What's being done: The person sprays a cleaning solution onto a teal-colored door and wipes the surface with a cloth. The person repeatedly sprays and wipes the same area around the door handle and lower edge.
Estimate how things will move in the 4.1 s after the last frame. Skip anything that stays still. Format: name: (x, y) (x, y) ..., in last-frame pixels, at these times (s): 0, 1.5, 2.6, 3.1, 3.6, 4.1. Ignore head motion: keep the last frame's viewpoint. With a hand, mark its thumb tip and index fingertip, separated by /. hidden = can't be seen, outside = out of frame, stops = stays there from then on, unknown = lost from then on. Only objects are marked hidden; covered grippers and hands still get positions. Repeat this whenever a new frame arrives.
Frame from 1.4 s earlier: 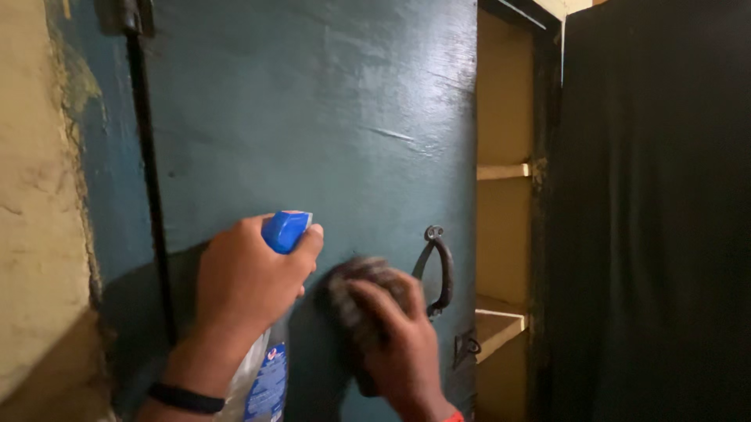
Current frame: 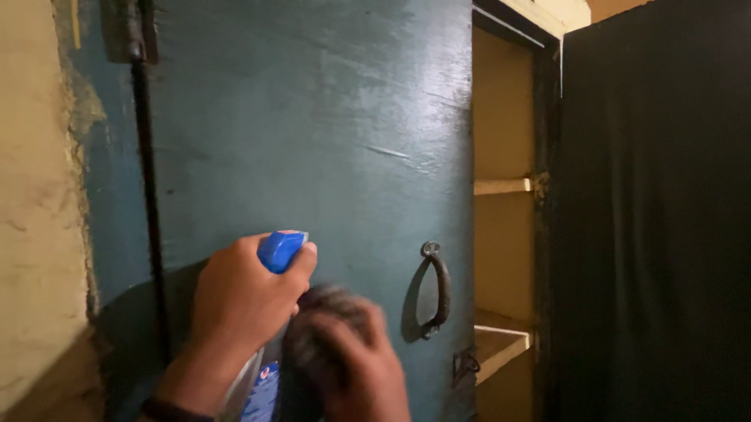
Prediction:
clear spray bottle with blue nozzle: (263, 352) (219, 336) (221, 345) (226, 344) (244, 343) (235, 344)
dark checked cloth: (324, 334) (330, 307) (331, 330) (331, 320) (399, 298) (408, 303)
left hand: (314, 238)/(297, 277) (288, 223)/(274, 255) (291, 229)/(276, 263) (296, 231)/(278, 265) (308, 231)/(284, 273) (296, 236)/(276, 274)
right hand: (314, 354)/(313, 318) (290, 340)/(317, 291) (334, 360)/(316, 328) (323, 346)/(317, 314) (378, 317)/(384, 278) (385, 313)/(392, 275)

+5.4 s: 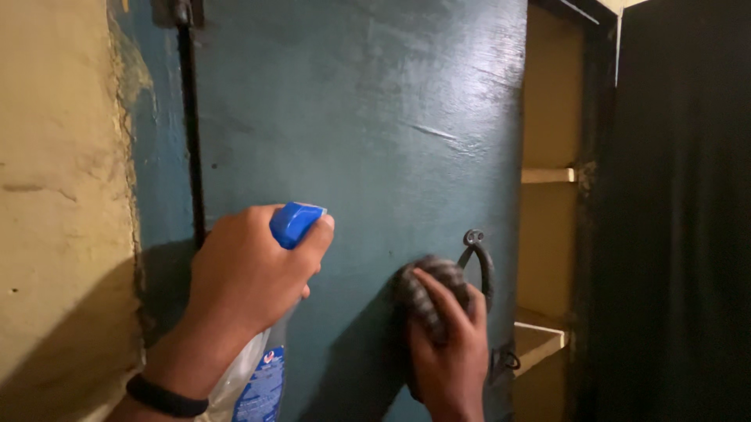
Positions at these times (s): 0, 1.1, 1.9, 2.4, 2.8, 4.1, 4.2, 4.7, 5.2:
clear spray bottle with blue nozzle: (268, 334) (270, 333) (276, 338) (277, 333) (279, 334) (282, 326) (287, 328) (285, 329) (263, 292)
dark checked cloth: (432, 298) (450, 297) (447, 298) (427, 295) (384, 290) (343, 306) (375, 304) (351, 288) (337, 280)
left hand: (336, 213)/(309, 264) (331, 215)/(310, 262) (343, 218)/(319, 261) (341, 214)/(321, 257) (342, 212)/(321, 259) (344, 208)/(325, 245) (348, 209)/(324, 251) (342, 218)/(321, 249) (315, 205)/(301, 236)
right hand: (412, 316)/(415, 271) (423, 298)/(433, 258) (427, 299)/(433, 265) (403, 308)/(413, 266) (353, 304)/(368, 271) (337, 330)/(345, 305) (356, 324)/(364, 303) (336, 320)/(335, 277) (349, 305)/(368, 247)

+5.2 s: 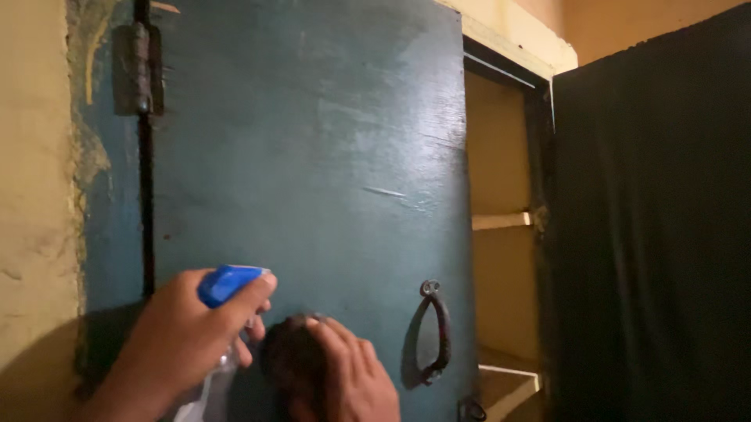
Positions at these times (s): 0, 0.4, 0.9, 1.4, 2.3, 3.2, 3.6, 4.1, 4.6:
clear spray bottle with blue nozzle: (216, 373) (222, 383) (228, 392) (225, 397) (252, 384) (243, 368) (238, 394) (246, 404) (252, 401)
dark checked cloth: (296, 352) (382, 333) (299, 358) (357, 344) (339, 308) (356, 322) (400, 360) (322, 343) (405, 331)
left hand: (272, 279)/(259, 310) (279, 290)/(263, 307) (283, 288)/(261, 326) (288, 286)/(271, 320) (303, 290)/(283, 290) (293, 291)/(274, 306) (299, 283)/(276, 328) (302, 292)/(282, 299) (302, 293)/(283, 298)
right hand: (309, 377)/(326, 317) (364, 342)/(407, 297) (308, 376)/(319, 327) (348, 362)/(376, 310) (326, 330)/(357, 274) (336, 341)/(376, 289) (386, 371)/(414, 322) (304, 364)/(336, 300) (386, 335)/(425, 299)

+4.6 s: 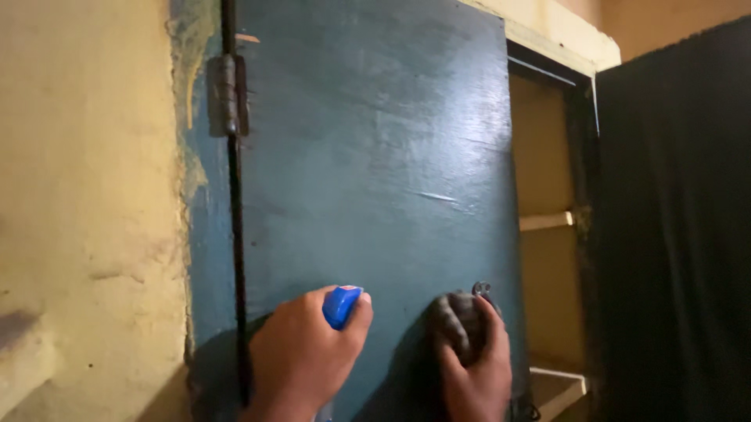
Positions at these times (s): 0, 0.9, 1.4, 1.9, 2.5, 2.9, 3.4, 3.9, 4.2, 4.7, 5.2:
clear spray bottle with blue nozzle: (325, 396) (323, 401) (320, 408) (321, 412) (318, 413) (321, 411) (320, 415) (324, 412) (326, 410) stops
dark checked cloth: (460, 329) (387, 341) (463, 344) (388, 352) (456, 343) (400, 342) (463, 343) (392, 343) (420, 336) (435, 335) (416, 337)
left hand: (366, 293)/(344, 297) (364, 297)/(344, 302) (368, 293)/(348, 305) (367, 296)/(348, 302) (366, 300)/(350, 313) (367, 298)/(350, 303) (367, 302)/(351, 317) (370, 301)/(349, 304) (372, 304)/(352, 310) stops
right hand: (441, 333)/(479, 297) (376, 359)/(407, 298) (444, 348)/(482, 312) (374, 365)/(399, 307) (444, 345)/(484, 313) (394, 362)/(415, 304) (451, 345)/(488, 308) (387, 366)/(406, 299) (419, 356)/(441, 297) (423, 347)/(459, 299) (417, 354)/(434, 302)

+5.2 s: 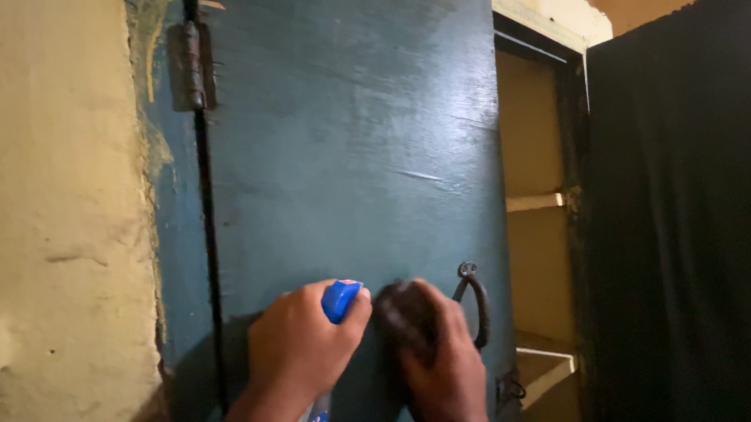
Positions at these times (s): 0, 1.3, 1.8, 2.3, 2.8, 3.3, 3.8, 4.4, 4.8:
clear spray bottle with blue nozzle: (319, 394) (220, 388) (228, 383) (241, 374) (234, 383) (235, 393) (228, 389) (231, 396) (235, 391)
dark checked cloth: (406, 320) (458, 326) (309, 355) (439, 312) (315, 344) (445, 322) (320, 351) (454, 321) (333, 343)
left hand: (366, 291)/(346, 294) (302, 266)/(276, 308) (308, 265)/(284, 304) (314, 278)/(288, 320) (312, 278)/(294, 311) (317, 277)/(291, 321) (316, 276)/(290, 314) (317, 286)/(302, 315) (317, 282)/(304, 308)
right hand: (407, 337)/(424, 284) (439, 324)/(479, 292) (329, 382)/(323, 318) (422, 319)/(464, 284) (327, 371)/(325, 305) (429, 324)/(467, 287) (330, 379)/(326, 312) (439, 324)/(477, 290) (350, 370)/(349, 299)

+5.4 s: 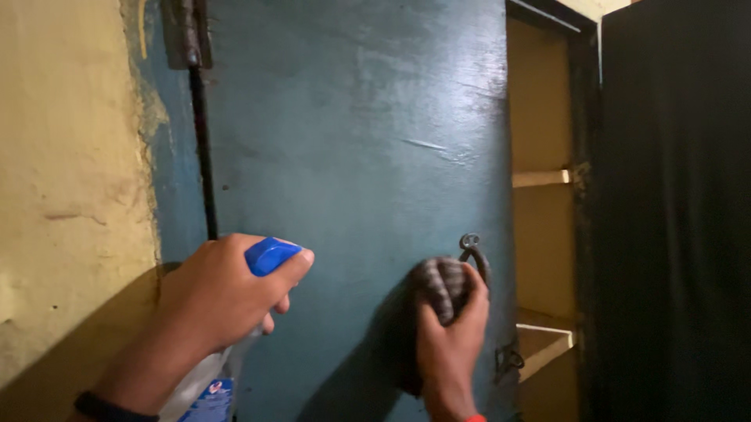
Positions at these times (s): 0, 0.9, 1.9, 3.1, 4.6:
clear spray bottle with blue nozzle: (223, 360) (224, 360) (227, 363) (268, 375) (309, 361)
dark checked cloth: (440, 294) (444, 292) (442, 297) (398, 331) (451, 322)
left hand: (308, 257)/(296, 279) (310, 257)/(298, 278) (316, 256)/(299, 279) (335, 275)/(311, 312) (351, 292)/(336, 313)
right hand: (425, 294)/(464, 263) (427, 294)/(467, 262) (427, 300)/(465, 265) (396, 348)/(414, 289) (442, 336)/(466, 297)

